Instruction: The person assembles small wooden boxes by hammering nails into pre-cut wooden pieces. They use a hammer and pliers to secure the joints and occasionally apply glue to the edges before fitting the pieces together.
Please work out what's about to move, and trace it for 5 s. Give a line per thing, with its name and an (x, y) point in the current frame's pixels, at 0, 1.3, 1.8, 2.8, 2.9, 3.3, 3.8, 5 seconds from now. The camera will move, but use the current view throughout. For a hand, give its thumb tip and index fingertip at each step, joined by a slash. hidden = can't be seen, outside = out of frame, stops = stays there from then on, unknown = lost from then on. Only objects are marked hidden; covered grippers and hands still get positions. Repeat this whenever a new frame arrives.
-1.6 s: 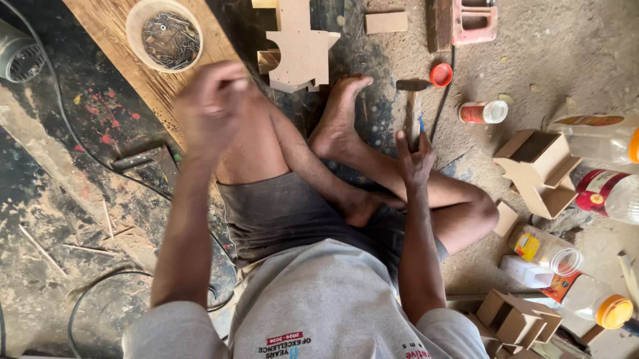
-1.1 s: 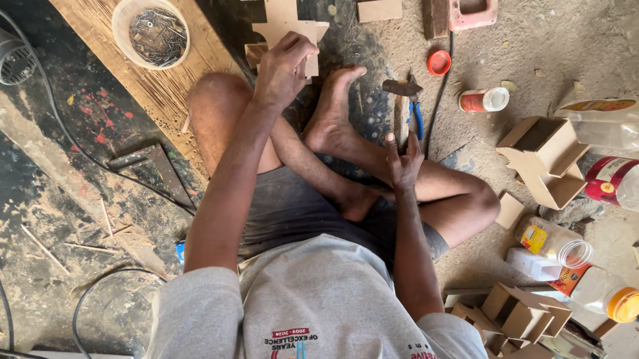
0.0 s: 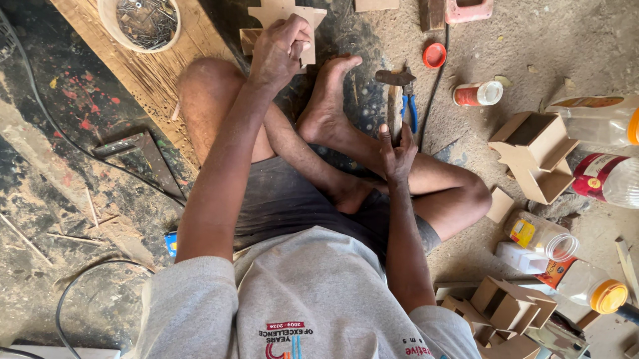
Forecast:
wooden-handled hammer: (394, 105) (395, 103) (375, 84) (342, 55) stops
left hand: (306, 38)/(306, 32) (306, 37)/(304, 31) (310, 39)/(305, 29) (308, 40)/(303, 29) (307, 41)/(303, 29) (308, 46)/(303, 30) (313, 60)/(302, 16) (312, 60)/(306, 19)
right hand: (383, 125)/(390, 126) (384, 125)/(393, 122) (371, 111)/(394, 86) (350, 87)/(365, 57) stops

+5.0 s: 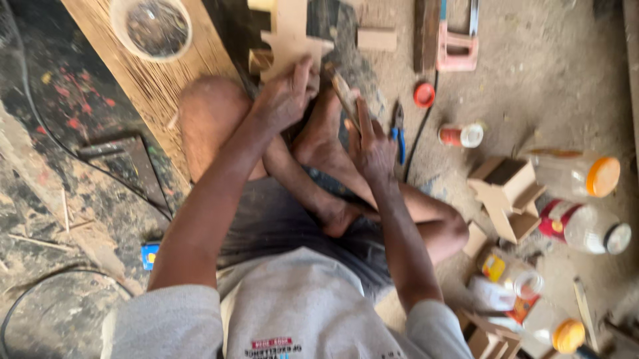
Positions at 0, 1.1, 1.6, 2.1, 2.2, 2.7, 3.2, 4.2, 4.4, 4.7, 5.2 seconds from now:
wooden-handled hammer: (342, 94) (341, 92) (351, 87) (339, 89) (350, 87) (338, 88) (352, 85) (394, 134) (389, 135) (383, 138) (380, 137)
left hand: (311, 91)/(311, 54) (302, 75)/(323, 52) (296, 75)/(320, 49) (303, 74)/(322, 50) (302, 75)/(322, 49) (301, 75)/(321, 50) (302, 77)/(321, 47) (143, 106)/(146, 97) (142, 124)/(140, 121) (155, 112)/(143, 118) (165, 114)/(141, 115)
right hand: (350, 122)/(362, 95) (351, 121)/(362, 94) (353, 115)/(368, 88) (352, 122)/(363, 92) (355, 118)/(369, 89) (351, 118)/(360, 90) (353, 116)/(368, 87) (387, 155)/(398, 138) (381, 154)/(392, 138) (375, 158)/(390, 142) (372, 155)/(387, 139)

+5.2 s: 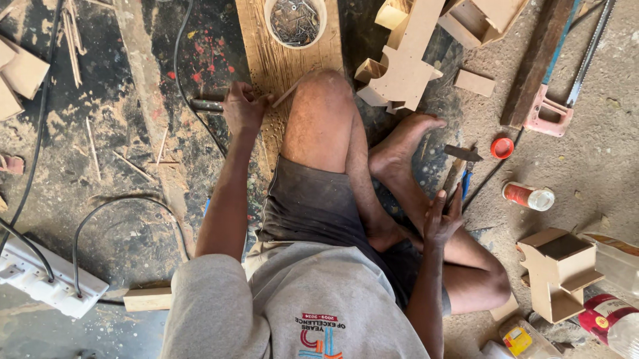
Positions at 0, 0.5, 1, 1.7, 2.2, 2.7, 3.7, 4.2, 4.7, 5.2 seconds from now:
wooden-handled hammer: (454, 177) (450, 180) (450, 182) (450, 182) (452, 184) (454, 182) (452, 177) (452, 177) (455, 175) (462, 110)
left hand: (270, 96)/(252, 91) (262, 110)/(258, 92) (260, 110)/(253, 99) (253, 84)/(264, 75) (356, 89)/(366, 89) (429, 76)/(440, 77) (426, 78)/(434, 68) (426, 75)/(434, 66) (428, 72)/(433, 66) (428, 78)/(434, 66)
right hand: (442, 190)/(459, 181) (439, 195)/(456, 186) (438, 196)/(455, 188) (439, 199)/(456, 191) (441, 201)/(460, 193) (446, 199)/(463, 191) (442, 192)/(458, 186) (443, 192)/(458, 185) (444, 191)/(463, 183) (451, 139)/(476, 121)

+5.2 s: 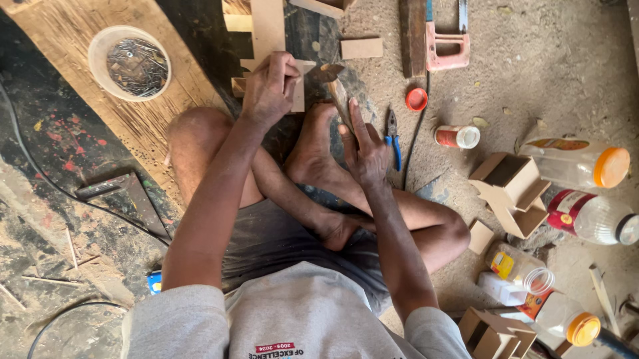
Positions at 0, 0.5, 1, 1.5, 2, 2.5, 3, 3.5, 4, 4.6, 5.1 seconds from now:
wooden-handled hammer: (338, 97) (318, 84) (317, 84) (315, 87) (311, 92) (332, 90) (316, 92) (299, 92) (317, 100) (308, 117) (296, 106)
left hand: (295, 75)/(291, 64) (293, 74)/(286, 62) (295, 71)/(288, 60) (292, 75)/(285, 61) (290, 77)/(285, 60) (289, 87)/(285, 62) (289, 86)/(285, 55) (291, 90)/(280, 48) (304, 102)/(283, 56) (283, 92)/(270, 73) (287, 94)/(269, 74)
right hand: (343, 129)/(356, 103) (335, 119)/(340, 94) (336, 122)/(342, 92) (332, 122)/(338, 94) (334, 126)/(338, 96) (338, 122)/(349, 95) (334, 122)/(341, 94) (327, 121)/(332, 93) (336, 128)/(348, 100) (330, 135)/(340, 110) (322, 129)/(331, 101)

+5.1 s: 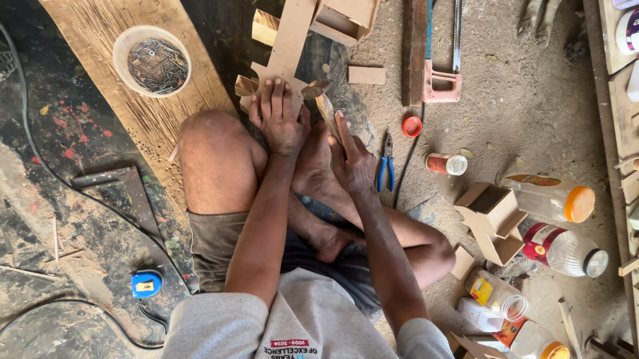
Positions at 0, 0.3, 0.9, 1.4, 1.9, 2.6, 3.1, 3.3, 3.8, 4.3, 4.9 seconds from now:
wooden-handled hammer: (326, 112) (371, 127) (361, 140) stops
blue-handled pliers: (386, 161) (386, 161) (385, 164) (359, 145) (303, 114) (306, 113) (330, 100) (324, 139) (316, 169) (324, 182) (381, 155)
small metal nail: hidden hidden hidden hidden hidden hidden hidden hidden (299, 145) (301, 149) (293, 89)
left hand: (300, 106)/(286, 86) (297, 104)/(285, 86) (298, 105)/(286, 85) (287, 116)/(286, 89) (286, 115)/(267, 71) (289, 117)/(270, 73) (286, 119)/(272, 75) (297, 126)/(282, 80) (298, 147)/(295, 111) (297, 150)/(308, 141) (291, 86)/(297, 71)
right hand: (332, 140)/(343, 116) (365, 150)/(377, 141) (373, 164)/(395, 155) (355, 148)/(355, 137) (306, 123)/(300, 122) (308, 119)/(306, 130) (334, 112)/(328, 121) (328, 143)/(321, 151) (322, 173)/(315, 178) (334, 190)/(322, 183) (380, 157)/(385, 156)

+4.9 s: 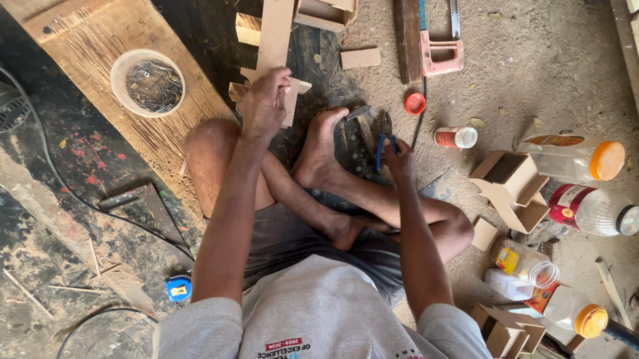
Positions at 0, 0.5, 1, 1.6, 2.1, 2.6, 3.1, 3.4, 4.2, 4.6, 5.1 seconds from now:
wooden-handled hammer: (363, 134) (365, 128) (364, 127) (318, 114) (311, 106) (306, 107) (298, 111) (296, 113) (287, 111) (292, 113) (287, 114)
left hand: (285, 85)/(287, 70) (284, 86)/(281, 69) (286, 86)/(282, 70) (292, 89)/(282, 74) (290, 89)/(282, 75) (290, 90)/(281, 76) (288, 91)/(279, 73) (289, 92)/(270, 57) (300, 100)/(263, 52) stops
right hand: (386, 140)/(391, 138) (361, 148)/(372, 129) (363, 139)/(365, 134) (333, 140)/(348, 111) (330, 130)/(342, 102) (329, 133)/(340, 104) (327, 133)/(337, 105) (327, 133)/(337, 104) (329, 128)/(339, 101) (328, 130)/(337, 101) (325, 130)/(332, 102)

